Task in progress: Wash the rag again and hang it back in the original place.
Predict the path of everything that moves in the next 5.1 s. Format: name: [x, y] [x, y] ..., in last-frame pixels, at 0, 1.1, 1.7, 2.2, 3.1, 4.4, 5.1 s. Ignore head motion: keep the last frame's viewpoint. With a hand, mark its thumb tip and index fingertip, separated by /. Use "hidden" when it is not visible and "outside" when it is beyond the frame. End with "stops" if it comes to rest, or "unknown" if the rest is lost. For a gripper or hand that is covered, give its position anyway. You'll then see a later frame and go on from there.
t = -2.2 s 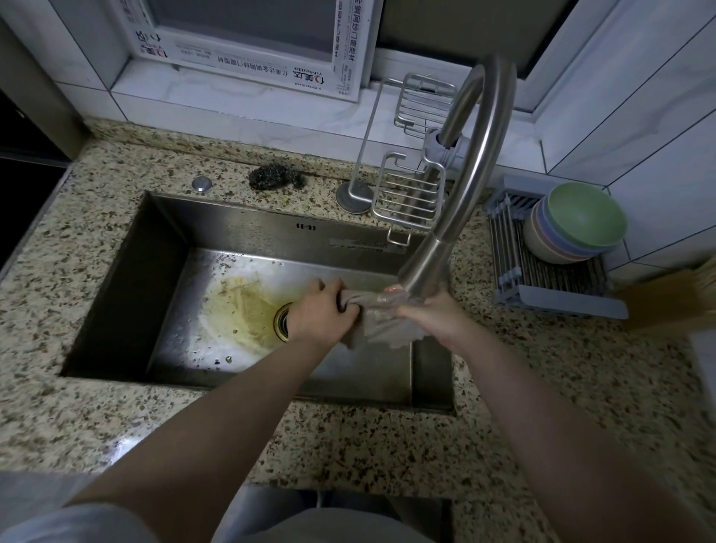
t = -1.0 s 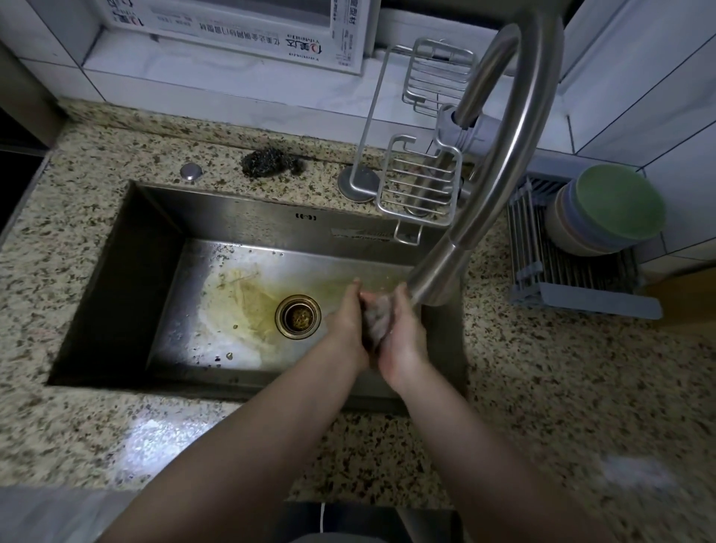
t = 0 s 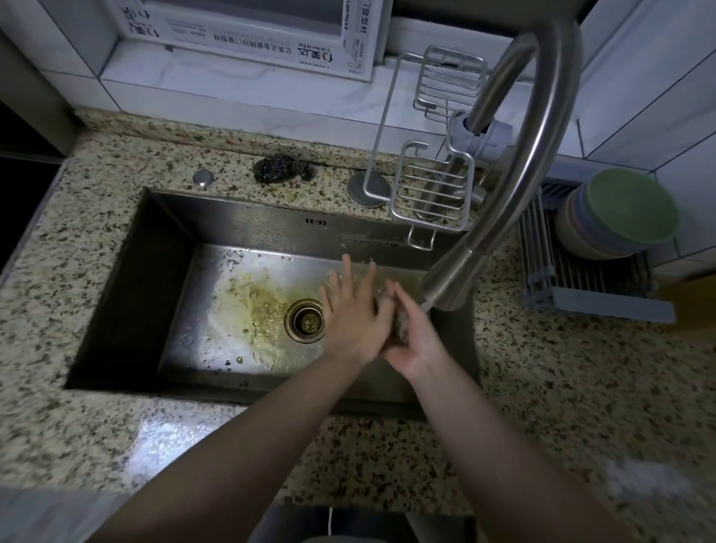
gray rag: [398, 319] [394, 310] [391, 319] [380, 324] [397, 305] [389, 308] [394, 315]
left hand: [387, 288]/[372, 258] [321, 296]/[348, 305] [350, 297]/[376, 308] [376, 296]/[400, 308] [379, 303]/[378, 294] [358, 304]/[385, 318] [377, 284]/[365, 259]
right hand: [391, 285]/[370, 289] [394, 270]/[388, 288] [395, 272]/[382, 281] [375, 299]/[379, 268] [425, 288]/[400, 284] [399, 265]/[379, 284] [395, 290]/[377, 281]

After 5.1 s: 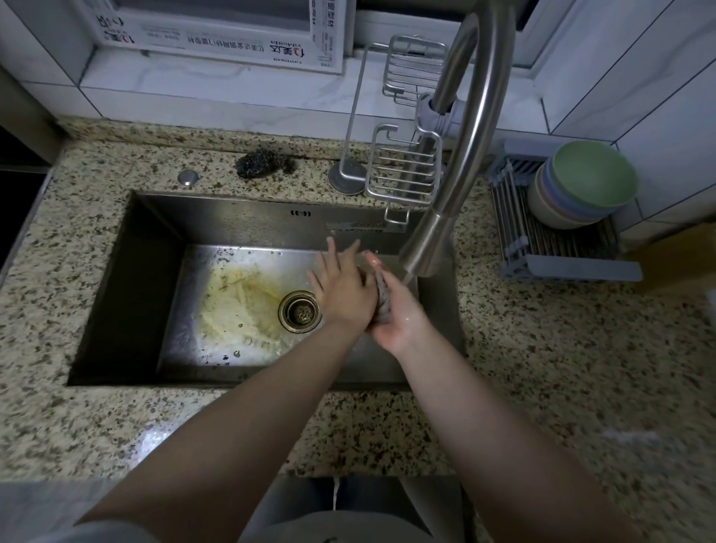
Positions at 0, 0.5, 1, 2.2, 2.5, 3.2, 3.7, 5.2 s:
gray rag: [379, 291] [383, 279] [389, 273] [386, 276] [391, 289] [389, 295] [389, 299] [332, 270]
metal faucet lever: [455, 175] [455, 175] [455, 175] [455, 175] [455, 175] [455, 175] [462, 151] hidden
left hand: [362, 263]/[348, 241] [320, 278]/[328, 268] [325, 278]/[342, 274] [337, 279]/[357, 280] [353, 277]/[375, 283] [400, 273]/[404, 279] [401, 274]/[408, 275] [218, 257]/[252, 252]
right hand: [378, 267]/[360, 259] [392, 239]/[390, 259] [379, 242]/[371, 243] [398, 249]/[376, 252] [400, 247]/[388, 269] [435, 231]/[426, 224] [458, 171]/[469, 151] [314, 253]/[308, 260]

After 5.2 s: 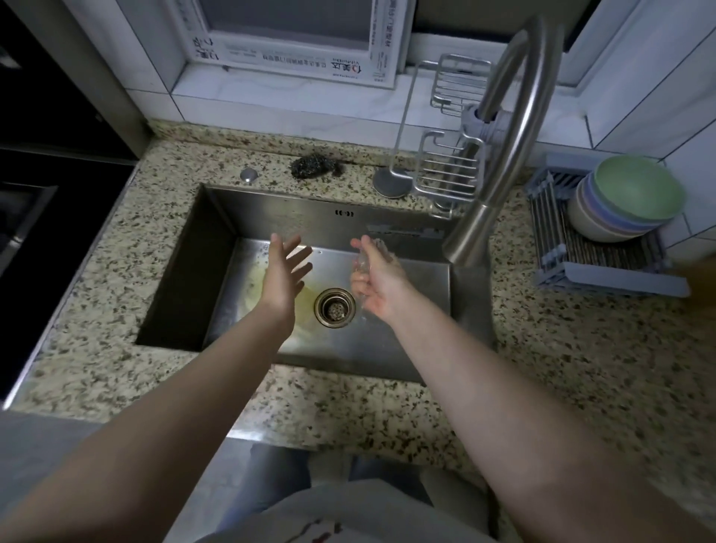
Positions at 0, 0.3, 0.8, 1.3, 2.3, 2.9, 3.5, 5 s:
gray rag: [373, 260] [315, 262] [299, 255] [288, 235] [262, 224] [252, 223] [262, 227] [262, 185]
left hand: [276, 237]/[303, 238] [227, 225]/[265, 234] [204, 224]/[241, 240] [206, 212]/[243, 231] [266, 222]/[280, 237] [223, 180]/[217, 160] [237, 159]/[256, 190] [257, 100]/[262, 115]
right hand: [358, 242]/[352, 249] [317, 224]/[314, 252] [294, 219]/[282, 228] [267, 207]/[276, 209] [260, 177]/[241, 180] [244, 205]/[286, 176] [305, 156]/[289, 159] [303, 188]/[339, 160]

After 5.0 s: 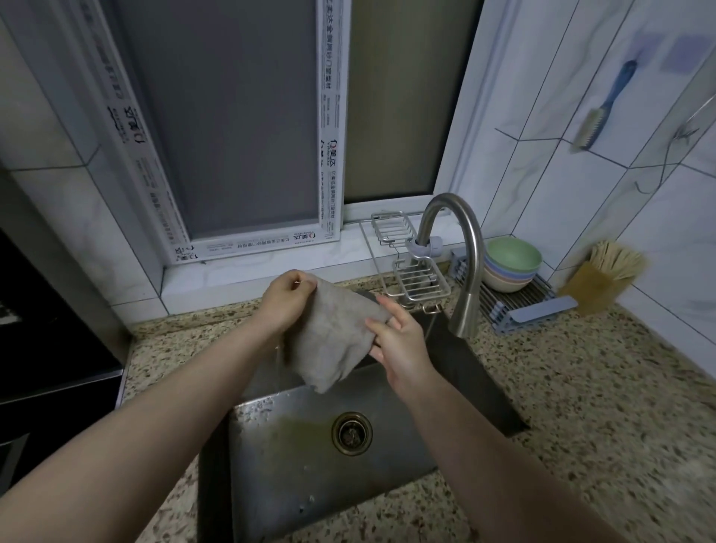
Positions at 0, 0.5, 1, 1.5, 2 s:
gray rag: [329, 333] [359, 247] [359, 252] [362, 260] [371, 255]
left hand: [310, 277]/[318, 286] [355, 204]/[356, 206] [357, 217]/[361, 221] [370, 232]/[367, 234] [352, 232]/[353, 235]
right hand: [366, 323]/[375, 297] [382, 256]/[393, 230] [370, 265]/[381, 248] [372, 268]/[374, 254] [378, 268]/[376, 252]

